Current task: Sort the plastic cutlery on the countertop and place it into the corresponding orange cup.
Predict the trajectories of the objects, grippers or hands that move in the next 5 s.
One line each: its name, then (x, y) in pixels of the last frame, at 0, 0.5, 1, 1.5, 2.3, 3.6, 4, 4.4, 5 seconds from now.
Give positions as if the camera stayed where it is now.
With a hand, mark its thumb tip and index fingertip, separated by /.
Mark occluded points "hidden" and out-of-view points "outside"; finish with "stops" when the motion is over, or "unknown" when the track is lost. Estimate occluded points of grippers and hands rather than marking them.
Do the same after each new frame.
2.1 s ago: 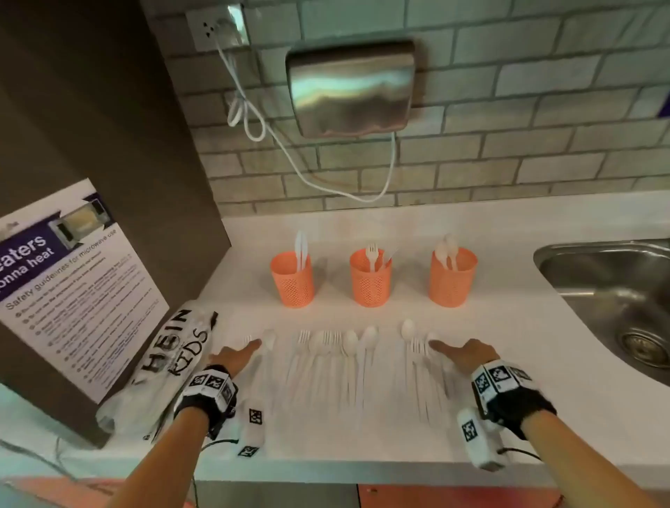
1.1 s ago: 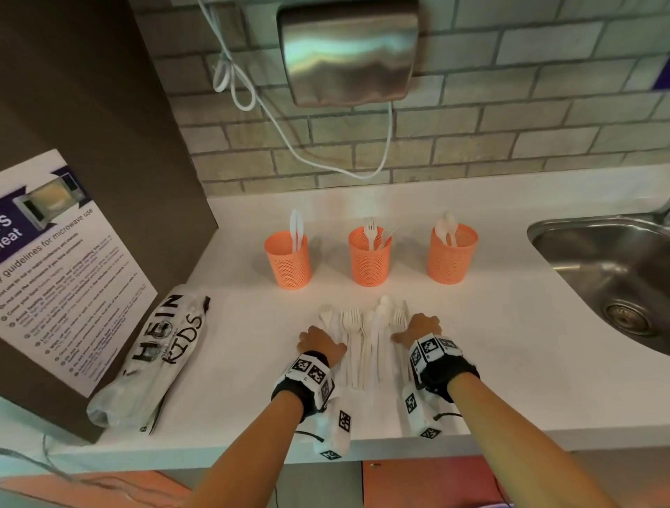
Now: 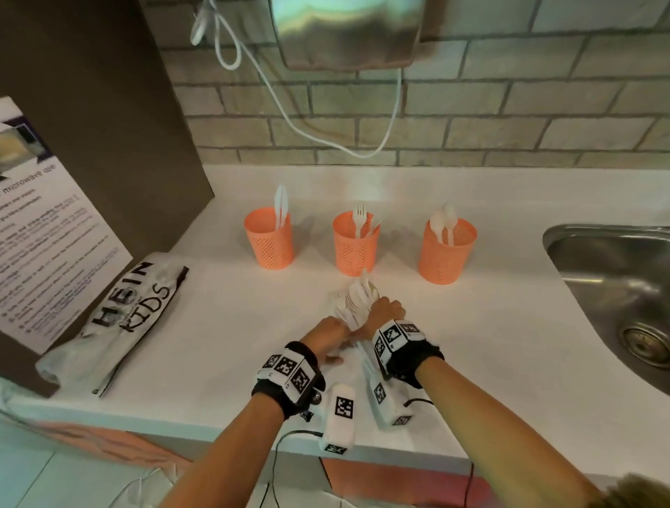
bunch of white plastic cutlery: (358, 306) (357, 301) (355, 297) (391, 278) (409, 308) (387, 268) (384, 270) (372, 286) (382, 286)
bunch of white plastic knives: hidden hidden hidden hidden hidden hidden hidden (359, 249) (292, 144)
left hand: (349, 339)/(354, 335) (360, 331)/(368, 332) (365, 331)/(370, 329) (353, 318)/(358, 311) (388, 354)/(384, 320) (368, 287)/(392, 283) (363, 252)/(357, 236) (355, 223)/(354, 226) (307, 139)/(318, 152)
right hand: (352, 330)/(381, 304) (357, 330)/(375, 312) (367, 324)/(376, 315) (378, 311)/(383, 296) (382, 326)/(391, 309) (350, 288)/(362, 276) (360, 289)/(367, 275) (349, 307)/(357, 294) (362, 310)/(371, 288)

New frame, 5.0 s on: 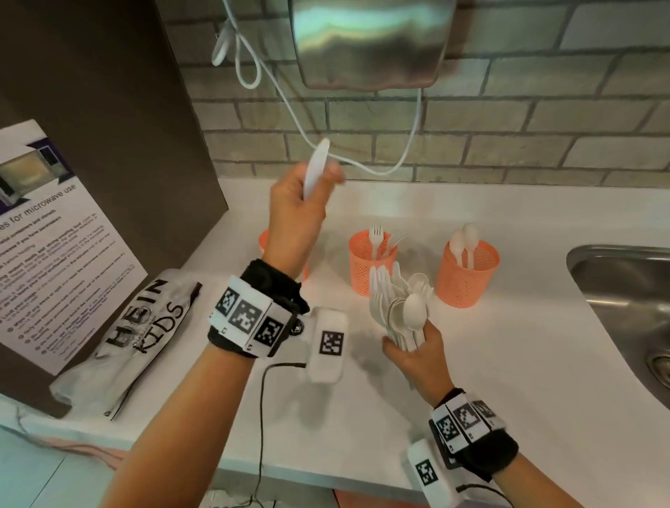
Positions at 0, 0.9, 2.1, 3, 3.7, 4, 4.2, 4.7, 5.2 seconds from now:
bunch of white plastic cutlery: (402, 314) (402, 336) (426, 339) (436, 338) (434, 327) (433, 328) (432, 329) (424, 330) (409, 332)
bunch of white plastic knives: (315, 174) (356, 249) (373, 298) (373, 254) (395, 297) (393, 295) (390, 295) (343, 276) (368, 263)
left hand: (330, 169)/(342, 183) (377, 254)/(368, 262) (408, 292)/(406, 294) (363, 237)/(363, 238) (428, 297)/(421, 311) (420, 295)/(414, 308) (406, 290)/(414, 294) (341, 251)/(353, 257) (389, 272)/(388, 272)
right hand: (380, 339)/(390, 317) (386, 365)/(395, 345) (412, 355)/(398, 344) (418, 349)/(406, 336) (411, 336)/(405, 331) (411, 333)/(399, 329) (408, 332)/(391, 329) (404, 335)/(401, 332) (391, 348)/(386, 341)

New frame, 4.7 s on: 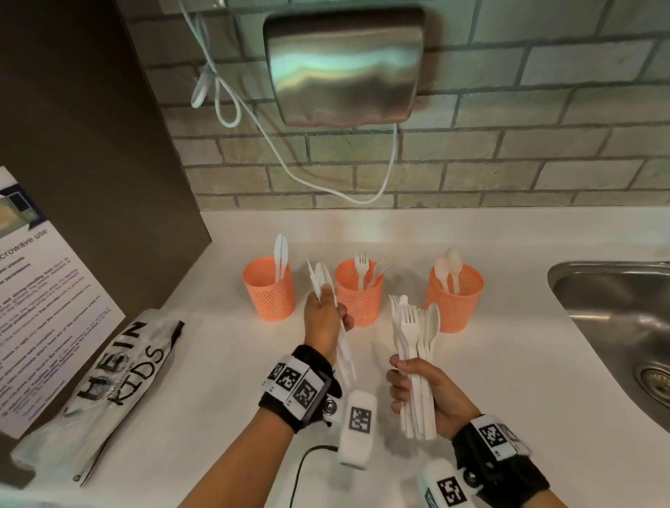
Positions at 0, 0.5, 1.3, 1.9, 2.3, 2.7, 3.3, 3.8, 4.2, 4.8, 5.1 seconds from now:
bunch of white plastic cutlery: (416, 363) (400, 366) (392, 352) (388, 335) (392, 333) (400, 328) (400, 337) (401, 340) (415, 351) (422, 360) (428, 362)
bunch of white plastic knives: (330, 312) (357, 298) (349, 331) (310, 315) (317, 329) (235, 219) (274, 259) stops
bunch of white plastic forks: hidden hidden hidden hidden hidden hidden hidden hidden (368, 323) (349, 308) (378, 333)
left hand: (327, 284)/(339, 289) (377, 304)/(375, 304) (366, 312)/(361, 327) (306, 288)/(318, 293) (325, 305)/(332, 318) (253, 203)/(253, 227) (274, 232)/(256, 225) (393, 315)/(385, 322) (372, 306)/(371, 310) (353, 300)/(359, 295) (412, 330)/(408, 330)
right hand: (396, 372)/(393, 366) (383, 384)/(377, 376) (368, 361)/(370, 367) (370, 360)/(378, 334) (371, 349)/(382, 324) (374, 334)/(383, 335) (378, 345)/(384, 345) (379, 340)/(374, 346) (394, 346)/(388, 353) (404, 360)/(394, 355) (408, 366)/(398, 364)

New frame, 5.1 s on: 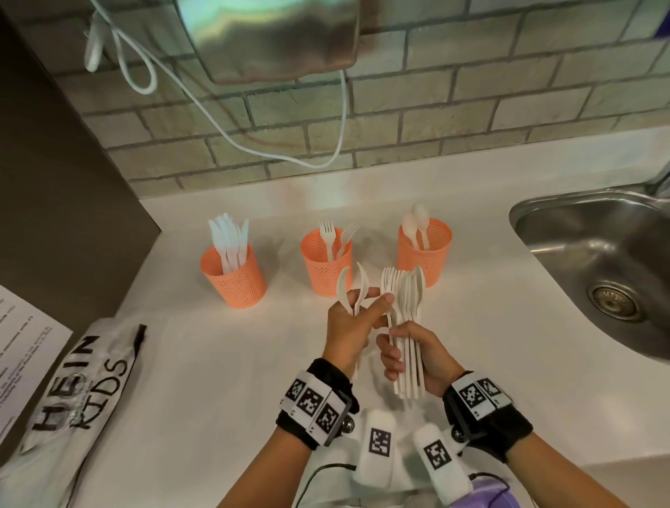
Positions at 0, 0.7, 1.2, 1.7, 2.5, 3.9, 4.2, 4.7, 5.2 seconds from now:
bunch of white plastic cutlery: (406, 325) (407, 325) (407, 316) (408, 323) (399, 323) (396, 306) (400, 305) (420, 290) (437, 284)
bunch of white plastic forks: (353, 304) (326, 282) (337, 289) (362, 293) (325, 252) (351, 296) (353, 295) (319, 253) (303, 199)
left hand: (387, 295)/(383, 295) (335, 269)/(342, 270) (369, 284)/(370, 287) (388, 296)/(384, 303) (334, 240)/(347, 245) (370, 288)/(376, 312) (382, 288)/(384, 306) (325, 235)/(339, 237) (323, 185)/(322, 198)
right hand: (388, 333)/(377, 332) (400, 339)/(381, 329) (395, 345)/(383, 333) (399, 357)/(367, 338) (396, 356)/(380, 351) (395, 333)/(387, 289) (387, 322)/(390, 326) (400, 297)/(387, 297) (417, 281)/(430, 296)

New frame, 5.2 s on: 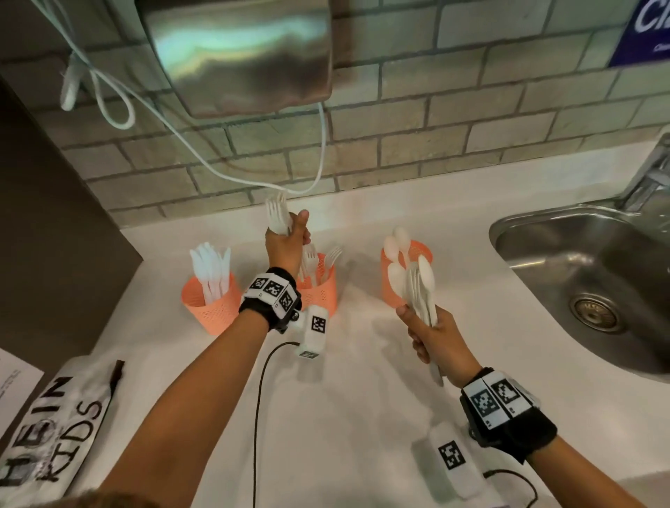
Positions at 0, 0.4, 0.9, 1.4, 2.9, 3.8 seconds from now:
bunch of white plastic cutlery: (421, 306) (430, 305) (424, 307) (427, 283) hidden (408, 244)
bunch of white plastic forks: (284, 226) (297, 251) hidden hidden (308, 265) (308, 265)
left hand: (303, 213)/(302, 225) (314, 245)/(290, 224) (321, 240)/(304, 225) (320, 261)/(329, 243) unknown
right hand: (399, 306)/(412, 322) (411, 300)/(413, 314) (433, 284)/(398, 305) (428, 265)/(403, 282) unknown

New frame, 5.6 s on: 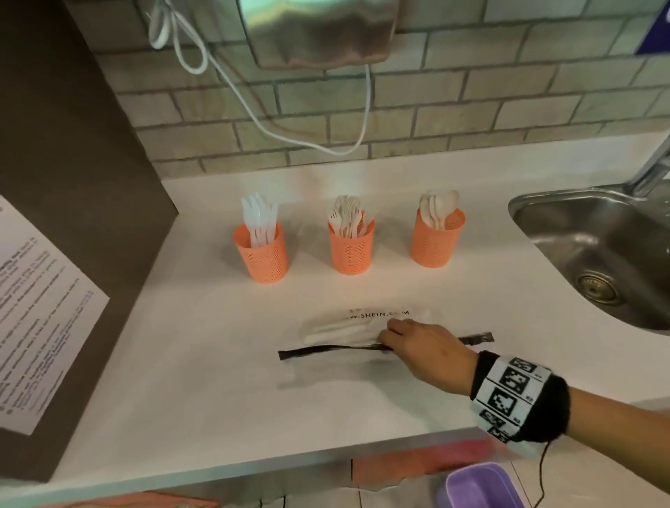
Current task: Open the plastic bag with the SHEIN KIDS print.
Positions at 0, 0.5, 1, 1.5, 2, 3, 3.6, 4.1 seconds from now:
SHEIN KIDS plastic bag: hidden hidden hidden (412, 287) (415, 287) (412, 285) (398, 312) (403, 323)

